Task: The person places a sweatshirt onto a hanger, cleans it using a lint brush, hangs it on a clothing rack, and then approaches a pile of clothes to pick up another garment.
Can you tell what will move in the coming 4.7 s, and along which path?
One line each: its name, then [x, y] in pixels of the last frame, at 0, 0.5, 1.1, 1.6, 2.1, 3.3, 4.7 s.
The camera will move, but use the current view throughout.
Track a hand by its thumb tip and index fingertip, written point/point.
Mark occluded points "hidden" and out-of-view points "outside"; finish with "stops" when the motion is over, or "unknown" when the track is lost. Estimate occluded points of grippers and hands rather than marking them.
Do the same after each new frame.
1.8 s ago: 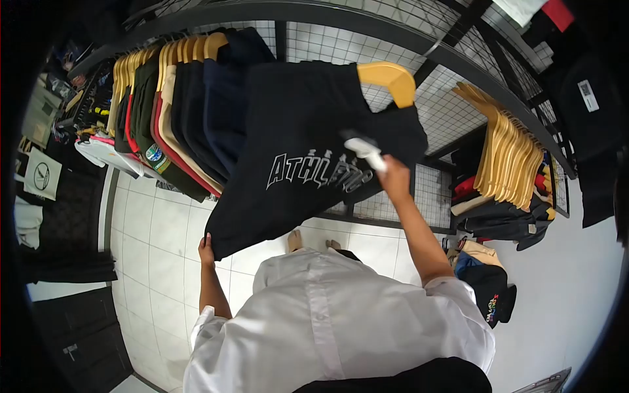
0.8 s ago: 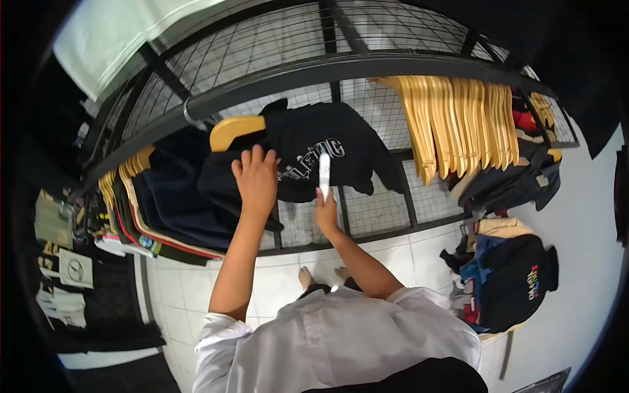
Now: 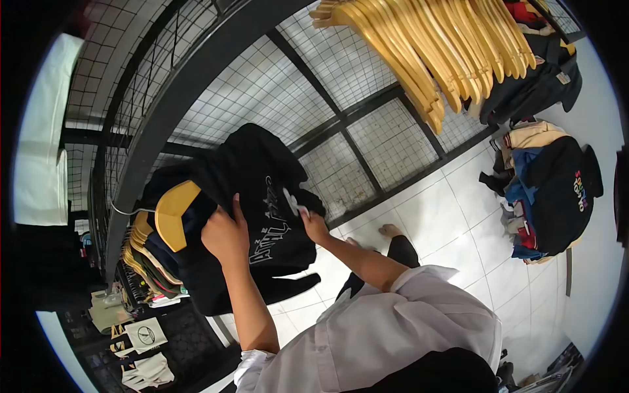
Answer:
black printed hooded sweatshirt: [251, 221] [267, 217] [277, 197] [259, 202] [247, 211] [267, 170] [264, 210]
wooden hanger: [172, 209] [172, 213] [175, 207] [177, 207] [181, 202] [255, 117] [221, 115]
white lint brush: [295, 204] [352, 222] [351, 183] [323, 169] [275, 175] [235, 242] [249, 304]
left hand: [236, 196]/[227, 214] [239, 197]/[229, 211] [246, 197]/[238, 217] [243, 201]/[236, 218] [241, 202]/[240, 219] [240, 217]/[254, 205] [275, 341]/[274, 338]
right hand: [302, 212]/[305, 215] [354, 227]/[355, 219] [356, 191]/[359, 197] [326, 196]/[331, 196] [286, 188]/[297, 179] [248, 263]/[256, 251] [264, 311]/[265, 299]

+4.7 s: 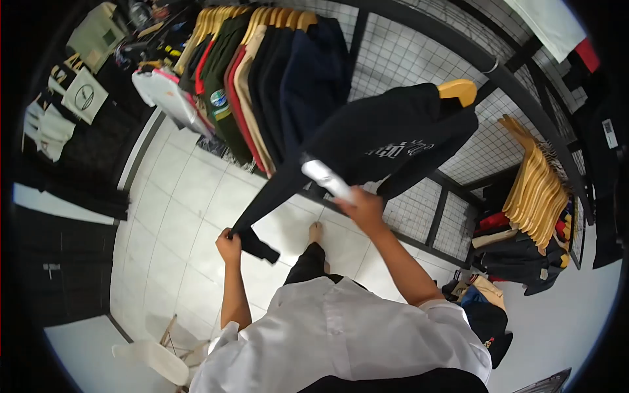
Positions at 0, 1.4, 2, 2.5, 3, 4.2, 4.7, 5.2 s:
black printed hooded sweatshirt: [383, 142] [328, 255] [303, 274] [308, 269] [310, 272] [420, 169] [465, 134] [446, 129]
wooden hanger: [460, 90] [426, 225] [371, 305] [389, 276] [392, 273] [477, 106] [489, 93] [480, 85]
white lint brush: [326, 179] [318, 256] [310, 244] [268, 277] [239, 316] [361, 252] [478, 150] [457, 124]
left hand: [234, 234]/[233, 231] [226, 305]/[233, 304] [210, 306]/[217, 305] [212, 304]/[221, 304] [215, 305]/[225, 306] [298, 221]/[297, 206] [437, 122]/[428, 109] [414, 97]/[406, 80]
right hand: [336, 199]/[352, 191] [316, 274]/[329, 276] [305, 266]/[316, 266] [272, 294]/[284, 290] [250, 329]/[261, 321] [378, 250]/[364, 280] [482, 166]/[464, 171] [453, 141]/[441, 145]

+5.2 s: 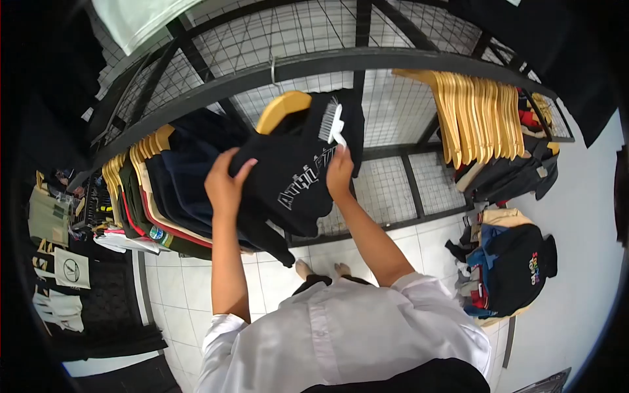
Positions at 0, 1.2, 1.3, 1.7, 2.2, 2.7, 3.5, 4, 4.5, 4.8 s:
black printed hooded sweatshirt: [295, 167] [342, 163] [345, 175] [312, 227] [312, 223] [316, 213] [292, 232] [302, 202] [286, 196] [300, 180]
wooden hanger: [282, 105] [313, 82] [314, 91] [292, 109] [287, 113] [294, 123] [292, 112] [291, 106] [288, 89] [287, 109]
white lint brush: [334, 126] [317, 323] [315, 322] [265, 271] [294, 338] [302, 355] [277, 369] [282, 371] [279, 260] [308, 210]
left hand: [251, 160]/[236, 151] [349, 304]/[342, 286] [340, 319]/[331, 307] [300, 358]/[300, 355] [301, 361]/[298, 364] [295, 363]/[294, 356] [259, 377]/[271, 377] [263, 368]/[272, 367] [286, 374]/[288, 378] [259, 305]/[240, 288]
right hand: [339, 146]/[333, 157] [330, 304]/[347, 314] [327, 314]/[345, 306] [284, 288]/[300, 276] [301, 345]/[308, 334] [313, 360]/[320, 350] [289, 370]/[291, 361] [297, 371]/[298, 360] [289, 269]/[288, 276] [320, 215]/[308, 233]

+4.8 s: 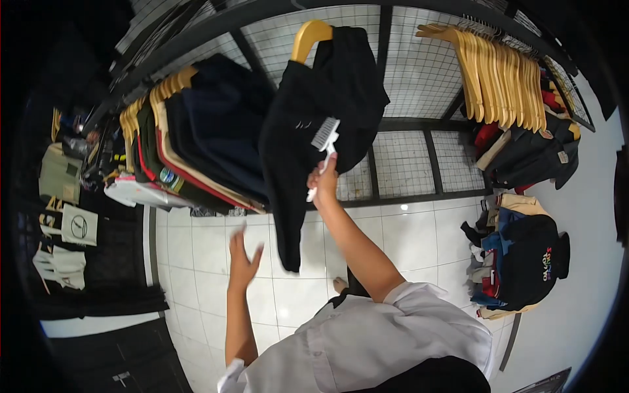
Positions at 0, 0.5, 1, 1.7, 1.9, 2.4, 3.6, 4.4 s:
black printed hooded sweatshirt: [319, 113] [354, 73] [335, 90] [315, 121] [315, 116] [310, 103] [338, 98] [326, 100]
wooden hanger: [311, 34] [313, 37] [291, 44] [269, 57] [266, 62] [261, 60] [304, 46] [297, 44]
white lint brush: [325, 145] [321, 148] [317, 182] [352, 192] [364, 129] [351, 139] [399, 71] [322, 173]
left hand: [261, 248]/[243, 225] [318, 113]/[306, 101] [310, 122]/[298, 109] [250, 136]/[243, 119] [245, 131]/[241, 116] [236, 122]/[235, 109] [300, 162]/[297, 158] [288, 175]/[283, 163]
right hand: [337, 152]/[323, 170] [325, 147]/[316, 159] [317, 182]/[319, 185] [350, 194]/[355, 199] [357, 145]/[355, 149] [351, 151]/[351, 158] [405, 87]/[414, 90] [341, 196]/[341, 164]

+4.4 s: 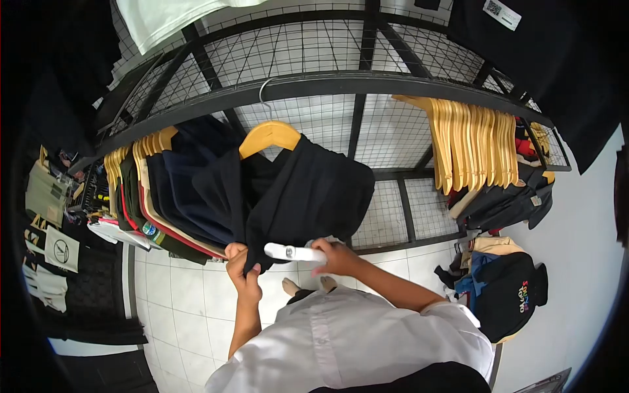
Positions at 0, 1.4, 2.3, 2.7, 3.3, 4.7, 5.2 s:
black printed hooded sweatshirt: [295, 196] [293, 183] [295, 192] [301, 190] [297, 162] [254, 175] [220, 173]
wooden hanger: [269, 136] [284, 126] [282, 134] [275, 127] [279, 120] hidden hidden
white lint brush: [293, 253] [364, 125] [289, 211] [342, 207] [364, 209] [300, 210] [327, 206]
left hand: [262, 268]/[257, 254] [272, 166]/[262, 170] [268, 176]/[260, 195] [264, 169]/[249, 165] [312, 185]/[317, 175] [168, 143]/[181, 129] [175, 161]/[183, 158]
right hand: [310, 274]/[310, 245] [365, 142]/[371, 145] [297, 234]/[305, 225] [337, 217]/[344, 212] [362, 232]/[365, 228] [321, 224]/[320, 215] [333, 213]/[334, 208]

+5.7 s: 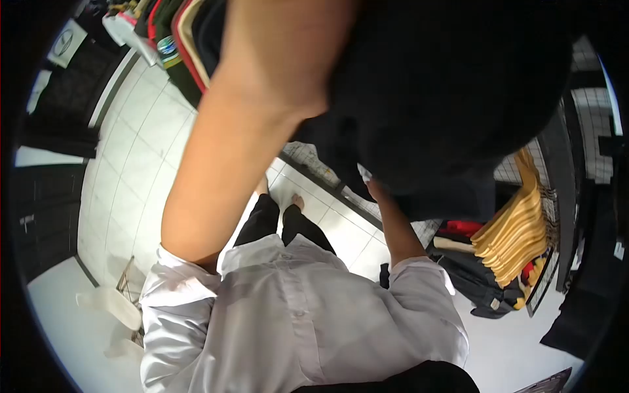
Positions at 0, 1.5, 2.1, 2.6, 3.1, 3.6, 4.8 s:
black printed hooded sweatshirt: [432, 98] [479, 162] [394, 114] [442, 149] [453, 158] [461, 171] [426, 150]
wooden hanger: hidden hidden hidden [491, 81] [494, 90] [490, 93] [469, 91]
white lint brush: [365, 174] [364, 207] [378, 213] [387, 182] [416, 179] [487, 167] [414, 158]
left hand: outside [384, 29]/[380, 78] outside [341, 61]/[308, 69] [292, 100]/[315, 102] [443, 128]/[471, 79] [371, 137]/[370, 91]
right hand: [364, 184]/[368, 177] [373, 222]/[378, 218] [382, 223]/[390, 224] [392, 212]/[400, 204] [408, 203]/[420, 201] [472, 197]/[452, 209] [409, 187]/[423, 189]

